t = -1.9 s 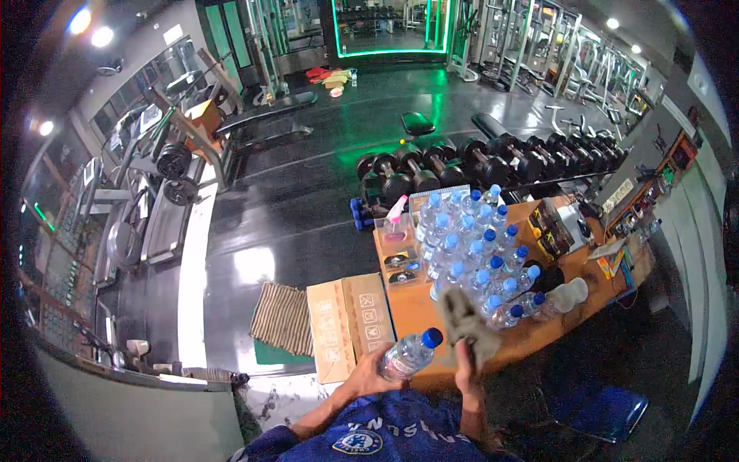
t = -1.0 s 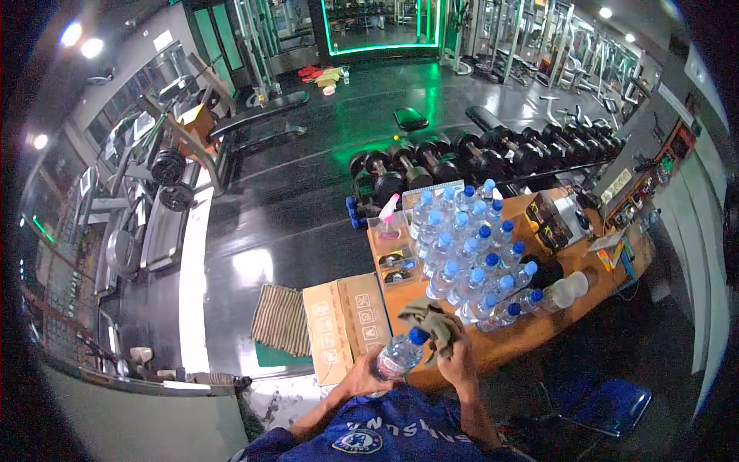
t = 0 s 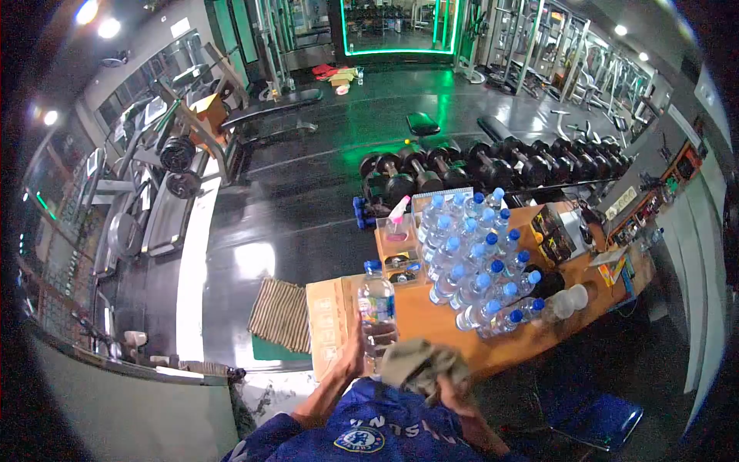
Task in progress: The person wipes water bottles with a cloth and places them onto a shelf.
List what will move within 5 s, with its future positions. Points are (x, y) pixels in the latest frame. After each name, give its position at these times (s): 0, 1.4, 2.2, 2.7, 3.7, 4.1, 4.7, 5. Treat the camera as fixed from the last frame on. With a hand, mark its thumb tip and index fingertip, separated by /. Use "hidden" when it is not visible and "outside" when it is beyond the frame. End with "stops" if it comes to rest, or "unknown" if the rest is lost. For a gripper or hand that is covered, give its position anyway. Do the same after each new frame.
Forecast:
Aqua water bottle with dark blue cap: (376, 316) (397, 350) (397, 345) (382, 336) (385, 353) (363, 330) (372, 333) (365, 319)
olive cleaning cloth: (418, 365) (402, 309) (396, 314) (420, 337) (385, 317) (392, 369) (383, 319) (387, 381)
left hand: (355, 311)/(388, 324) (365, 323)/(408, 337) (381, 328)/(404, 332) (362, 325)/(391, 337) (365, 332)/(392, 336) (342, 321)/(375, 329) (353, 324)/(375, 321) (345, 305)/(375, 315)
right hand: (433, 365)/(429, 347) (413, 323)/(412, 295) (399, 332)/(399, 308) (422, 341)/(425, 319) (390, 335)/(388, 315) (400, 371)/(396, 345) (381, 333)/(389, 309) (396, 386)/(382, 367)

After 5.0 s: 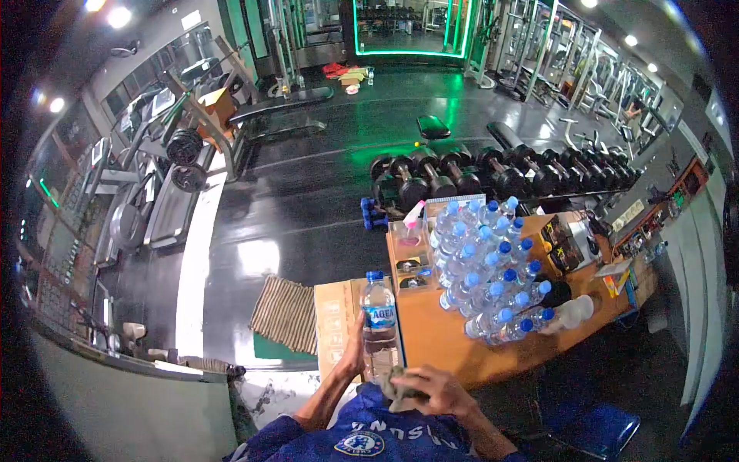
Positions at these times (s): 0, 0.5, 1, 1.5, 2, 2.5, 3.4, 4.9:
Aqua water bottle with dark blue cap: (380, 326) (371, 327) (395, 356) (398, 355) (381, 345) (400, 354) (396, 340) (387, 349)
olive cleaning cloth: (403, 389) (389, 375) (404, 330) (429, 315) (419, 371) (419, 319) (441, 330) (416, 392)
left hand: (360, 311)/(390, 321) (345, 312)/(383, 319) (371, 329)/(401, 339) (381, 331)/(411, 344) (363, 326)/(394, 335) (386, 336)/(395, 333) (376, 322)/(401, 329) (367, 331)/(400, 343)
right hand: (412, 394)/(400, 376) (395, 396)/(382, 378) (404, 345)/(402, 324) (425, 327)/(429, 307) (414, 380)/(417, 353) (411, 333)/(434, 308) (438, 343)/(442, 313) (419, 402)/(408, 387)

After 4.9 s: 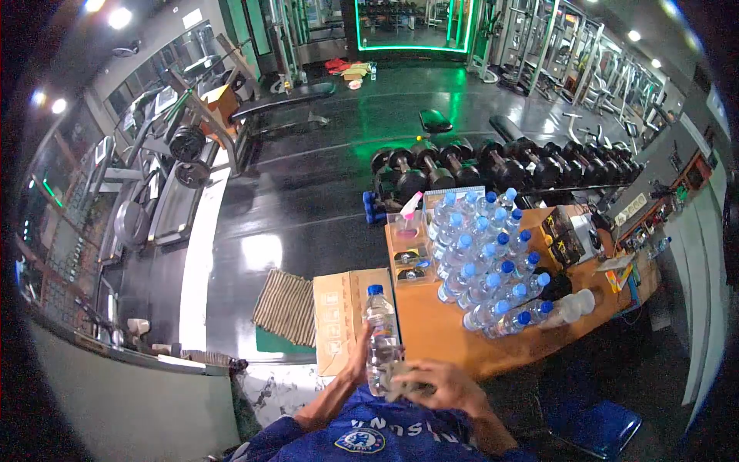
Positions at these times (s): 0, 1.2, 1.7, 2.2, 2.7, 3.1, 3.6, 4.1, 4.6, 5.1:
Aqua water bottle with dark blue cap: (381, 338) (399, 334) (400, 333) (405, 347) (370, 317) (354, 304) (355, 314) (349, 313) (356, 315) (367, 322)
olive cleaning cloth: (406, 381) (407, 384) (406, 351) (413, 309) (409, 352) (410, 361) (413, 335) (408, 332) (408, 333) (437, 312)
left hand: (361, 320)/(394, 333) (383, 312)/(413, 329) (381, 315)/(410, 322) (386, 316)/(412, 324) (352, 304)/(378, 305) (363, 305)/(339, 295) (325, 294)/(357, 297) (322, 295)/(352, 298) (325, 298)/(356, 301) (367, 320)/(375, 311)
right hand: (410, 392)/(398, 376) (413, 395)/(397, 380) (407, 372)/(396, 354) (409, 325)/(406, 305) (406, 354)/(407, 337) (425, 353)/(397, 353) (406, 353)/(405, 336) (406, 353)/(401, 333) (399, 354)/(398, 338) (445, 316)/(446, 302)

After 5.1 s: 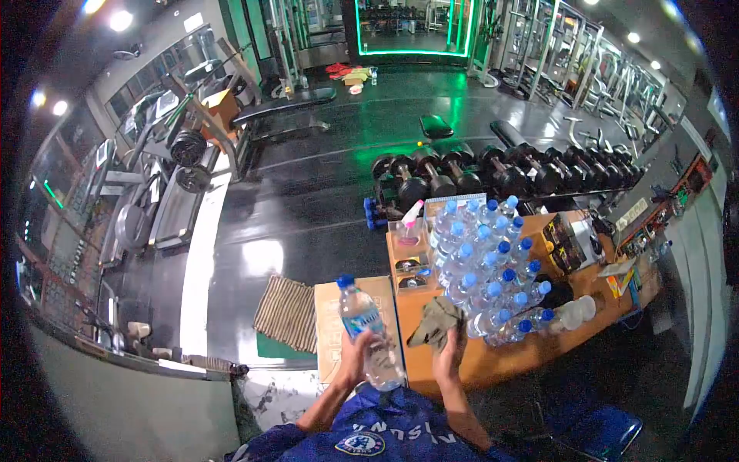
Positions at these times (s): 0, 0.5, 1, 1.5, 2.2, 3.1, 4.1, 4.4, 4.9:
Aqua water bottle with dark blue cap: (368, 333) (394, 362) (394, 363) (400, 367) (396, 360) (362, 384) outside hidden hidden
olive cleaning cloth: (438, 322) (418, 328) (420, 331) (435, 334) (445, 355) (417, 393) outside hidden hidden
left hand: (369, 331)/(376, 322) (394, 387)/(387, 345) (394, 388)/(385, 346) (404, 392)/(395, 350) (366, 335)/(416, 356) (341, 351)/(383, 377) outside unknown
right hand: (446, 327)/(447, 313) (421, 330)/(417, 322) (429, 337)/(424, 325) (442, 338)/(436, 324) (449, 360)/(454, 346) (418, 404)/(431, 391) outside unknown

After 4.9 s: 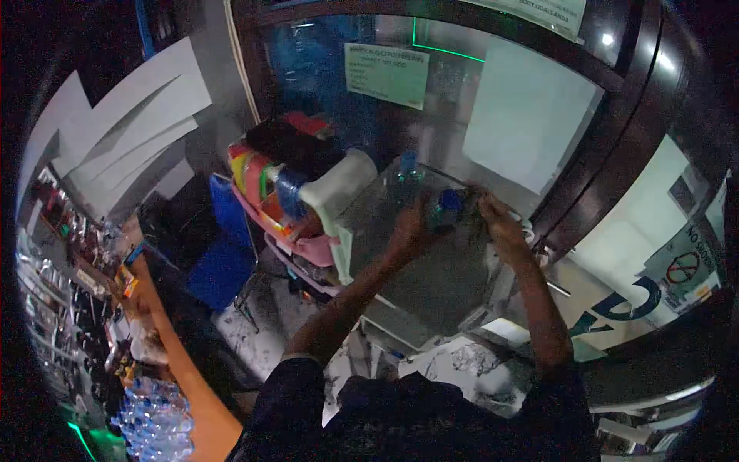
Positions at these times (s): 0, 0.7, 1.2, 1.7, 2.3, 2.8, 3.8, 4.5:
Aqua water bottle with dark blue cap: (442, 214) (433, 196) (434, 198) (434, 198) hidden hidden hidden hidden
olive cleaning cloth: (475, 210) (473, 201) (486, 203) (347, 365) outside (231, 461) (181, 426) (179, 437)
water bottle with light blue cap: (170, 424) (170, 424) (170, 424) (170, 424) (170, 424) (170, 424) (180, 427) (197, 447)
left hand: (448, 228)/(425, 187) (436, 215)/(429, 173) (433, 217)/(424, 177) (336, 361)/(320, 344) outside outside (160, 430)/(153, 434) (178, 451)/(170, 459)
right hand: (483, 205)/(479, 194) (476, 199)/(469, 188) (483, 200)/(485, 180) (355, 368)/(345, 344) outside (220, 452)/(221, 451) (185, 425)/(173, 419) (169, 430)/(172, 435)

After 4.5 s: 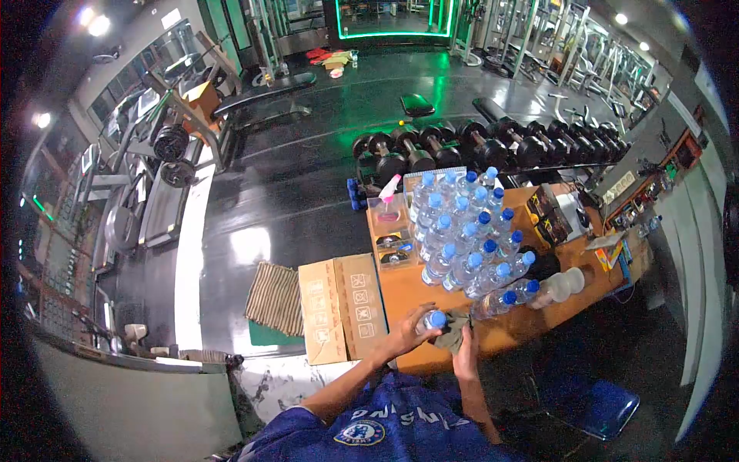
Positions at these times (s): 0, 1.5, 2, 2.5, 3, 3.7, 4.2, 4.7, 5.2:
olive cleaning cloth: (454, 330) (443, 296) (424, 336) (402, 346) (386, 340) (416, 313) (405, 329) (393, 344) (403, 308)
water bottle with light blue cap: (430, 325) (393, 334) (384, 330) (378, 333) (376, 334) (389, 338) (386, 337) (383, 335) (391, 339)
left hand: (439, 334)/(434, 304) (404, 359)/(385, 320) (370, 326)/(386, 323) (359, 321)/(382, 322) (354, 322)/(382, 322) (368, 325)/(394, 328) (370, 321)/(388, 321) (360, 314)/(389, 323) (382, 325)/(384, 324)
right hand: (468, 324)/(460, 315) (448, 292)/(453, 284) (430, 334)/(422, 318) (403, 354)/(390, 347) (396, 355)/(384, 342) (416, 331)/(414, 314) (415, 339)/(404, 325) (396, 351)/(390, 334) (417, 297)/(418, 280)

